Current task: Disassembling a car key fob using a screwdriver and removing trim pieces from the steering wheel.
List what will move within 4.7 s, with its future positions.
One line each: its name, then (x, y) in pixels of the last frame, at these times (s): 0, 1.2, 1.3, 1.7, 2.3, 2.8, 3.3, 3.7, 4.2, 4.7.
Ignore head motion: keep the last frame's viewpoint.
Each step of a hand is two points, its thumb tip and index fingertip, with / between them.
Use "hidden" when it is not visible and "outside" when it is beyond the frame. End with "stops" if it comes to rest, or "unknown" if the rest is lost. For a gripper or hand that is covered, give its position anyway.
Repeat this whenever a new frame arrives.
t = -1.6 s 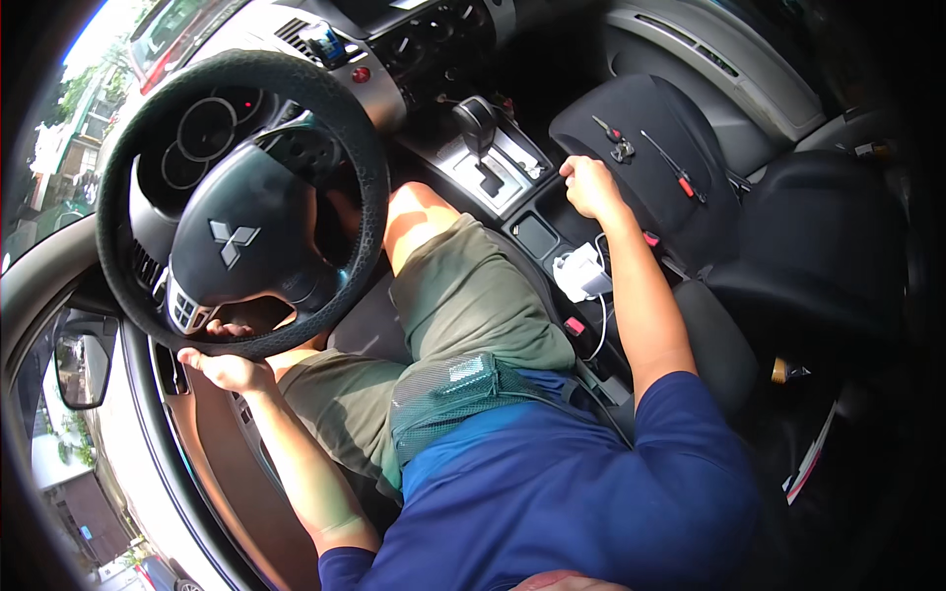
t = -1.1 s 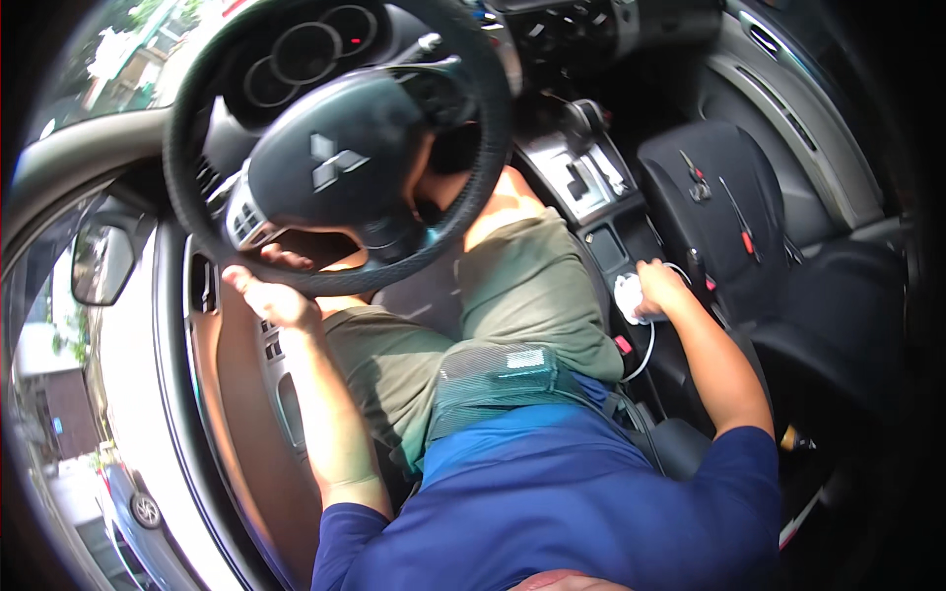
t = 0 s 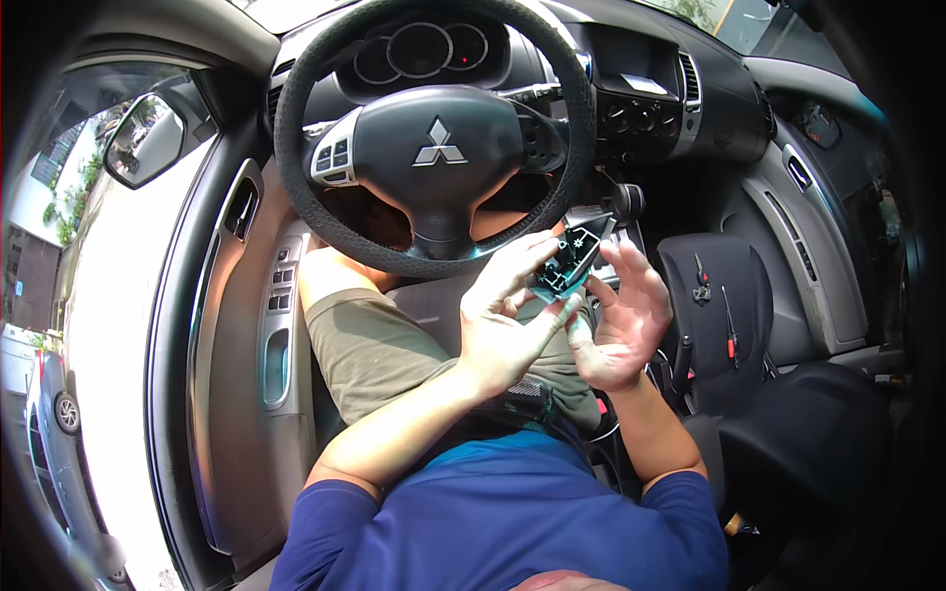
silver plastic trim cover: (572, 257) (549, 290) (552, 270) (533, 138) (539, 138) (543, 134) (547, 148) (536, 154) (522, 149) (526, 152)
left hand: (573, 307)/(552, 238) (572, 340)/(500, 247) (566, 337)/(497, 241) (462, 256)/(419, 224) (480, 186)/(473, 139) (522, 176)/(525, 98) (535, 172)/(537, 97) (506, 169)/(527, 100) (495, 176)/(516, 92) (499, 176)/(521, 110)
right hand: (572, 321)/(649, 269) (527, 358)/(618, 239) (523, 339)/(628, 219) (530, 173)/(543, 109) (528, 162)/(553, 116) (532, 155)/(544, 110) (549, 157)/(552, 157) (544, 174)/(563, 142) (529, 157)/(533, 137) (542, 132)/(571, 84)

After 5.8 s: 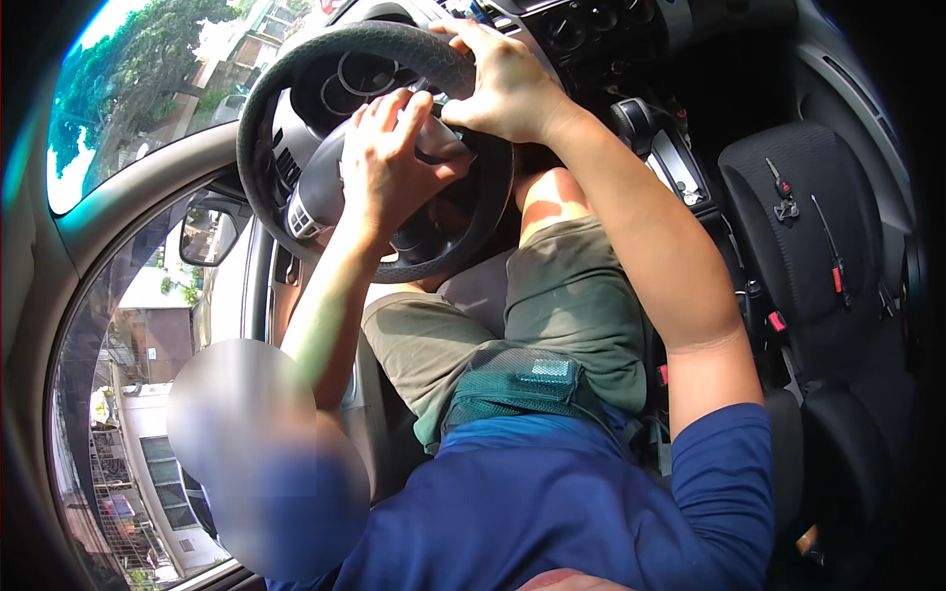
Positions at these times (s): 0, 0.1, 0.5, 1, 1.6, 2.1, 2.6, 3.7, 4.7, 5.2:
silver plastic trim cover: (440, 142) (441, 138) (441, 142) (441, 139) (443, 134) (438, 132) (430, 129) (427, 133) (435, 140) (419, 161)
left hand: (458, 153)/(433, 95) (454, 154)/(430, 93) (459, 156)/(430, 96) (452, 157)/(431, 89) (455, 158)/(426, 90) (447, 154)/(425, 81) (469, 154)/(411, 80) (447, 160)/(417, 97) (447, 165)/(422, 89) (430, 185)/(402, 106)
right hand: (442, 99)/(436, 27) (440, 102)/(433, 28) (454, 117)/(435, 40) (466, 120)/(432, 44) (451, 143)/(455, 87) (442, 135)/(453, 76) (443, 127)/(461, 81) (452, 136)/(454, 126) (484, 155)/(516, 106) (457, 172)/(476, 116)

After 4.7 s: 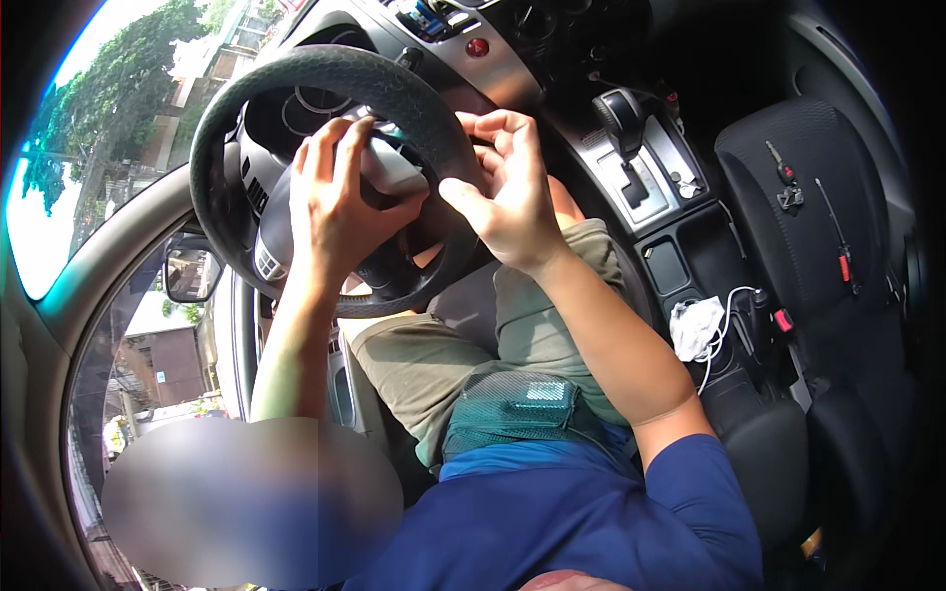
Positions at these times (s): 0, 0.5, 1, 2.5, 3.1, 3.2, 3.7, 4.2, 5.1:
silver plastic trim cover: (393, 168) (376, 198) (380, 194) (377, 189) (373, 191) (372, 195) (375, 194) stops
left hand: (411, 191)/(370, 115) (396, 215)/(351, 136) (404, 209)/(361, 144) (417, 214)/(349, 143) (412, 215)/(339, 149) (416, 220)/(339, 152) (403, 221)/(335, 148) (402, 207)/(344, 147) (414, 227)/(333, 153)
right hand: (447, 180)/(478, 119) (416, 208)/(435, 134) (401, 197)/(441, 127) (419, 199)/(427, 195) (413, 195)/(425, 188) (413, 202)/(422, 191) (393, 206)/(423, 185) (380, 220)/(421, 198) (418, 206)/(438, 186)

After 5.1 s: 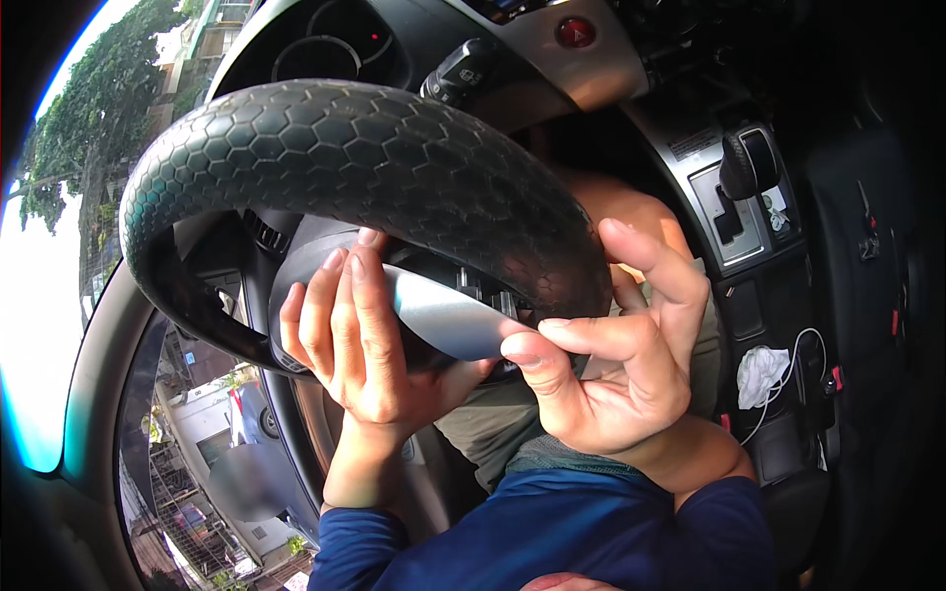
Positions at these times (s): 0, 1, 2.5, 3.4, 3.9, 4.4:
silver plastic trim cover: (451, 316) (520, 278) (473, 287) (464, 343) (469, 327) (475, 307)
left hand: (495, 330)/(355, 248) (448, 323)/(410, 274) (431, 296)/(407, 213) (462, 302)/(389, 220) (529, 320)/(376, 215) (502, 348)/(377, 208)
right hand: (515, 341)/(549, 318) (554, 322)/(575, 298) (519, 327)/(537, 292) (510, 377)/(524, 356) (529, 353)/(542, 333) (525, 336)/(558, 296)

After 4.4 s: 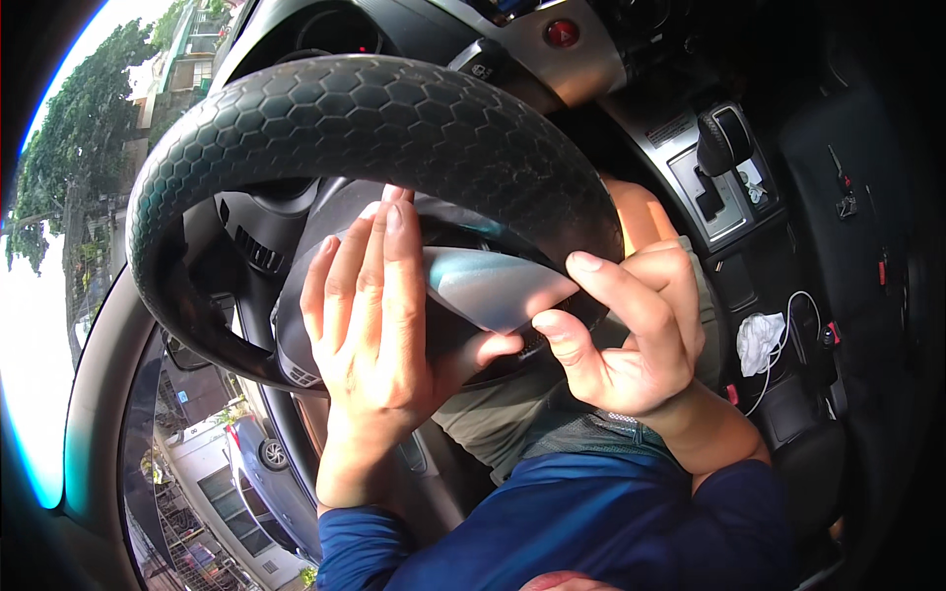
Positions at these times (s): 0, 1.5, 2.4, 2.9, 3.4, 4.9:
silver plastic trim cover: (495, 288) (593, 159) (550, 154) (560, 160) (568, 170) (541, 174)
left hand: (520, 331)/(396, 197) (440, 315)/(400, 239) (440, 276)/(407, 195) (435, 253)/(411, 183) (459, 350)/(405, 243) (517, 251)/(463, 166)
right hand: (544, 313)/(575, 266) (578, 254)/(597, 223) (522, 267)/(527, 227) (539, 264)/(540, 231) (559, 257)/(563, 226) (560, 248)/(573, 229)

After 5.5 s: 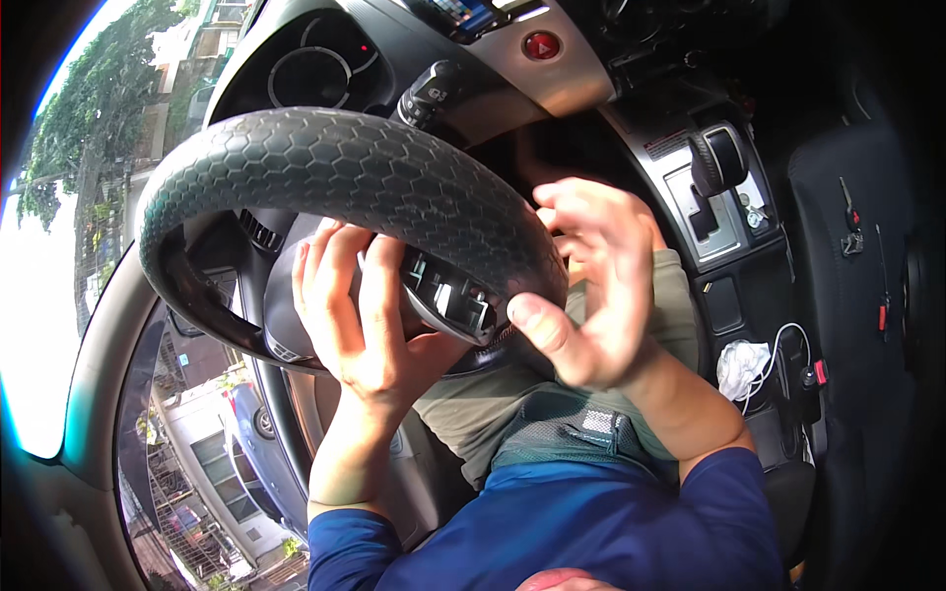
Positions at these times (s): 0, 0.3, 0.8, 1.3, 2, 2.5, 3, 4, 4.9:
silver plastic trim cover: (443, 306) (438, 298) (431, 295) (425, 298) (415, 293) (403, 308) (399, 329) stops
left hand: (466, 283)/(391, 220) (477, 284)/(374, 220) (478, 280)/(387, 227) (463, 282)/(388, 214) (486, 282)/(399, 209) (480, 268)/(379, 186) (283, 329)/(268, 312) (312, 331)/(333, 289) (448, 306)/(462, 298)
right hand: (520, 302)/(562, 194) (496, 359)/(499, 300) (492, 339)/(501, 299) (494, 317)/(502, 302) (498, 294)/(539, 311) (471, 268)/(538, 149) (628, 299)/(640, 288) (686, 246)/(689, 239) (716, 271)/(711, 264)

